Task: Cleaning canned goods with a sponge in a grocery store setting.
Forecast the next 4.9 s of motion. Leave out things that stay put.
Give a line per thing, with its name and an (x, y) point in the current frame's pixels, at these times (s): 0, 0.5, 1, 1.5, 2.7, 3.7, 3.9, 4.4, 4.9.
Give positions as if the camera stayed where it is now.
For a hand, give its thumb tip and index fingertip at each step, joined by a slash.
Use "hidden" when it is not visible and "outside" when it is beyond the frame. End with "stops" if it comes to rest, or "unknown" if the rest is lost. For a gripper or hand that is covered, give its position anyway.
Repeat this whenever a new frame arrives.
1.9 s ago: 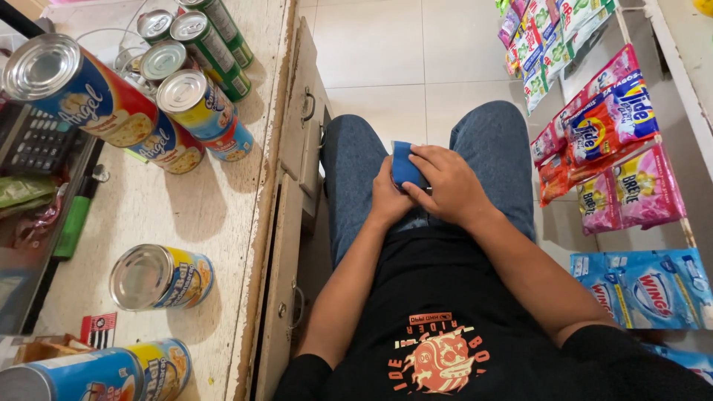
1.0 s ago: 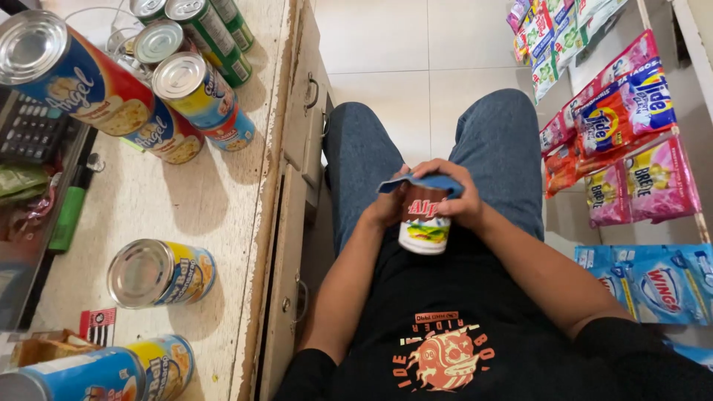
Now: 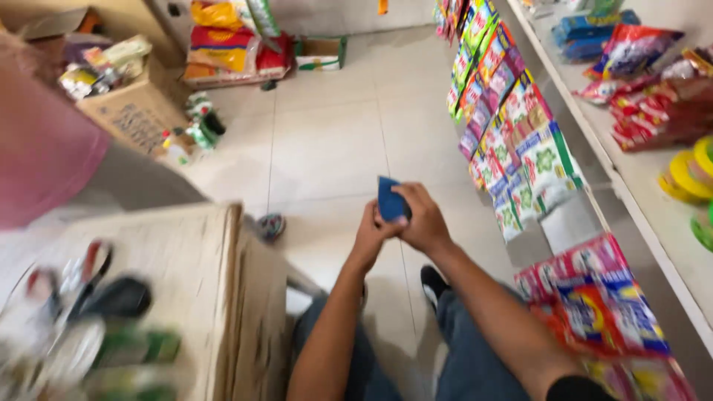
small Alpine milk can: (378, 252) (371, 204) (365, 164) (367, 163) (366, 163) (354, 173) (357, 171) (362, 170) (367, 169)
blue, teal and grey striped cleaning cloth: (391, 200) (380, 160) (375, 145) (368, 153) (398, 149) (369, 153) (369, 159) (378, 160) (395, 148)
left hand: (395, 215)/(385, 197) (400, 189)/(384, 166) (389, 168)/(369, 148) (385, 178)/(365, 158) (380, 177)/(357, 154) (376, 170)/(362, 156) (383, 172)/(364, 155) (390, 182)/(369, 155) (384, 180)/(361, 155)
right hand: (380, 218)/(395, 188) (377, 185)/(381, 154) (381, 171)/(379, 136) (380, 181)/(368, 152) (403, 147)/(406, 139) (374, 170)/(370, 140) (382, 156)/(372, 140) (388, 146)/(392, 133) (430, 131)/(427, 130)

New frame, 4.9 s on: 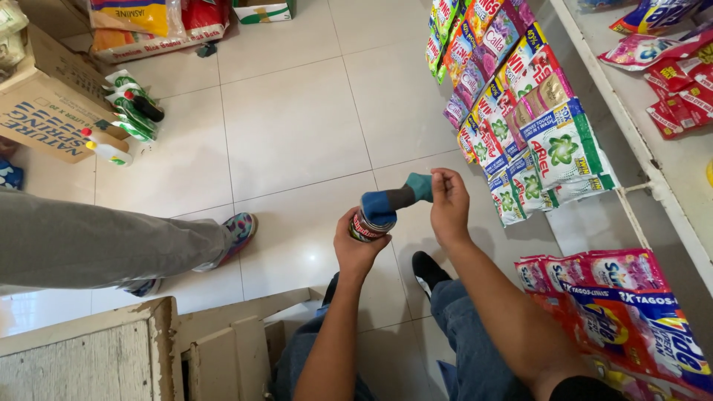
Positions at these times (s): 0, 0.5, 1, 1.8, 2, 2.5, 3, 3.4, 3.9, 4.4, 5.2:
blue, teal and grey striped cleaning cloth: (398, 197) (431, 186) (374, 226) (352, 225) (358, 227) (366, 226) (362, 224) (359, 224) (360, 225) (358, 224) (354, 221)
left hand: (390, 237)/(360, 209) (387, 234)/(358, 209) (365, 227)/(368, 213) (352, 215)/(351, 203) (363, 218)/(363, 204) (383, 228)/(369, 206) (383, 229)/(368, 207) (378, 227)/(362, 207) (382, 231)/(365, 210) (379, 228)/(363, 210) (377, 227)/(360, 209)
right hand: (435, 175)/(431, 172) (437, 176)/(447, 162) (371, 260)/(369, 249) (376, 242)/(372, 231) (373, 247)/(368, 222) (384, 254)/(367, 212) (381, 254)/(365, 210) (379, 249)/(367, 207) (381, 250)/(365, 208) (379, 249)/(368, 205) (382, 250)/(364, 216)

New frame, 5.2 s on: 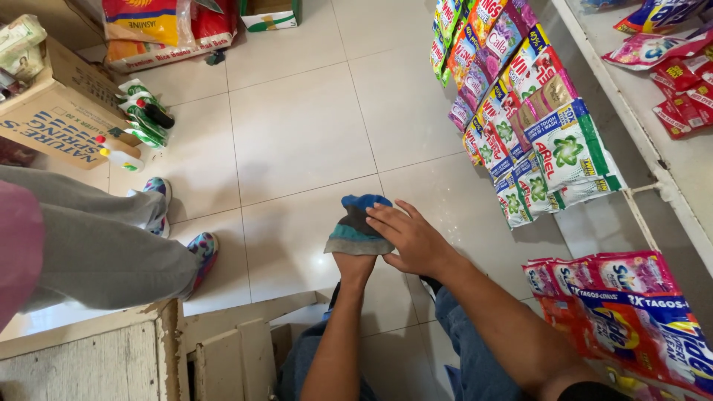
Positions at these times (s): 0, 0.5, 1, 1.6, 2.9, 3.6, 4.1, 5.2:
blue, teal and grey striped cleaning cloth: (359, 225) (364, 227) (360, 226) (354, 224) (364, 224) (373, 224) (377, 223) (386, 220)
left hand: (382, 231)/(366, 213) (389, 233)/(371, 214) (384, 231)/(365, 212) (374, 225)/(359, 208) (389, 231)/(370, 210) (401, 231)/(379, 208) (401, 237)/(384, 215) (402, 243)/(384, 216)
right hand: (388, 254)/(369, 219) (386, 253)/(369, 214) (392, 254)/(374, 210) (381, 256)/(368, 222) (389, 233)/(382, 222) (403, 205)/(405, 191) (401, 205)/(400, 205) (421, 190)/(418, 191)

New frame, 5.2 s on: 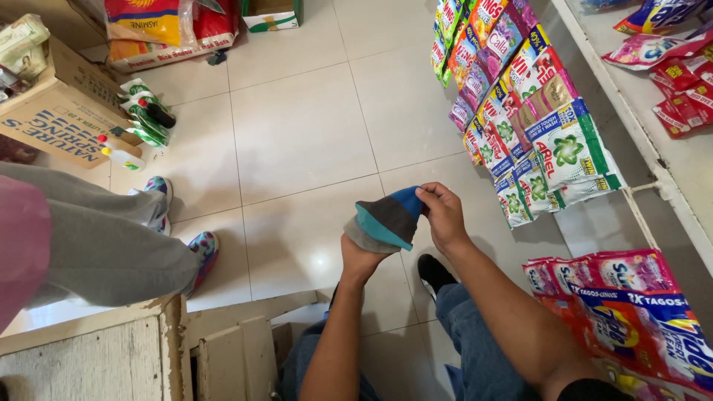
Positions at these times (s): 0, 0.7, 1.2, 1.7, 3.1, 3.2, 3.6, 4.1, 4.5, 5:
blue, teal and grey striped cleaning cloth: (385, 219) (381, 220) (375, 223) (368, 217) (364, 215) (363, 215) (366, 217) (367, 217) (362, 215) (360, 217)
left hand: (401, 242)/(384, 216) (401, 243)/(387, 217) (401, 239)/(384, 217) (384, 231)/(373, 213) (378, 227)/(361, 214) (377, 227)/(360, 213) (381, 226)/(361, 213) (386, 230)/(363, 216) (371, 230)/(346, 213) (371, 223)/(347, 213)
right hand: (420, 189)/(417, 191) (427, 189)/(428, 180) (382, 238)/(381, 215) (370, 245)/(369, 218) (371, 247)/(368, 212) (370, 249)/(367, 215) (369, 261)/(364, 222) (370, 243)/(367, 210) (371, 242)/(370, 214) (367, 259)/(361, 229)

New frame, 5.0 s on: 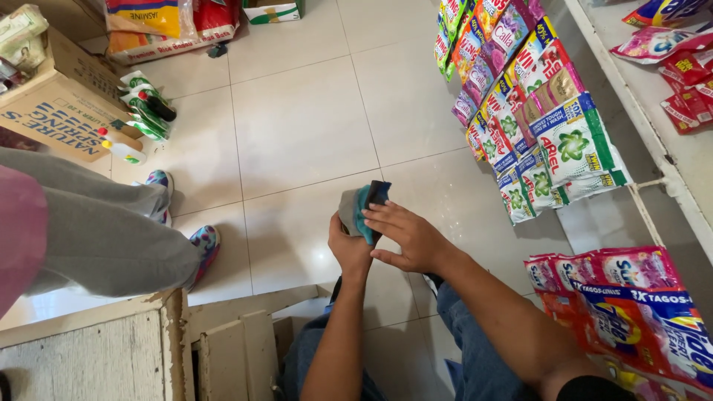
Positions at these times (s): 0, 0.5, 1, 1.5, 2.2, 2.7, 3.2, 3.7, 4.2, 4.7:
left hand: (376, 217)/(352, 206) (380, 220)/(360, 202) (386, 224)/(366, 203) (381, 225)/(362, 208) (379, 224)/(363, 206) (389, 227)/(375, 211) (379, 224)/(364, 208) (370, 217)/(361, 207) (382, 220)/(367, 204) (383, 218)/(365, 204)
right hand: (371, 253)/(366, 222) (376, 240)/(374, 225) (372, 245)/(364, 211) (372, 238)/(370, 203) (373, 245)/(369, 219) (378, 231)/(376, 208) (381, 229)/(378, 209) (375, 240)/(368, 218) (372, 234)/(369, 200) (376, 227)/(377, 194)

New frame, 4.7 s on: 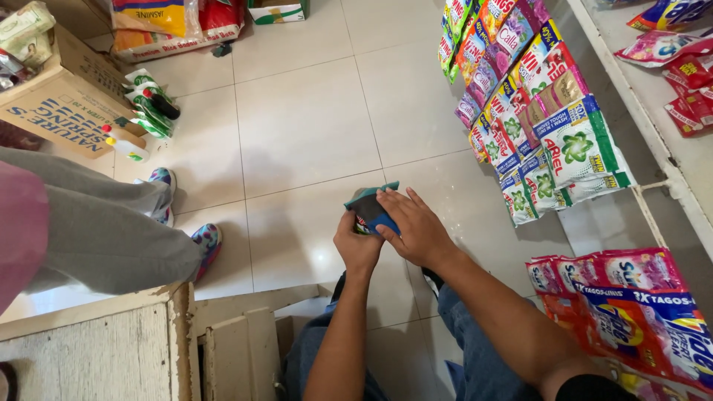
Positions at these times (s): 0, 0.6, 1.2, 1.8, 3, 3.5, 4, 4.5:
left hand: (385, 220)/(367, 205) (373, 219)/(348, 202) (367, 216)/(347, 198) (374, 218)/(363, 206) (390, 221)/(380, 204) (374, 221)/(377, 205) (331, 216)/(350, 200) (353, 209)/(365, 201)
right hand: (378, 228)/(380, 195) (376, 231)/(375, 204) (377, 235)/(375, 213) (380, 234)/(378, 222) (395, 214)/(396, 205) (380, 232)/(376, 195) (369, 240)/(366, 201) (375, 234)/(369, 199)

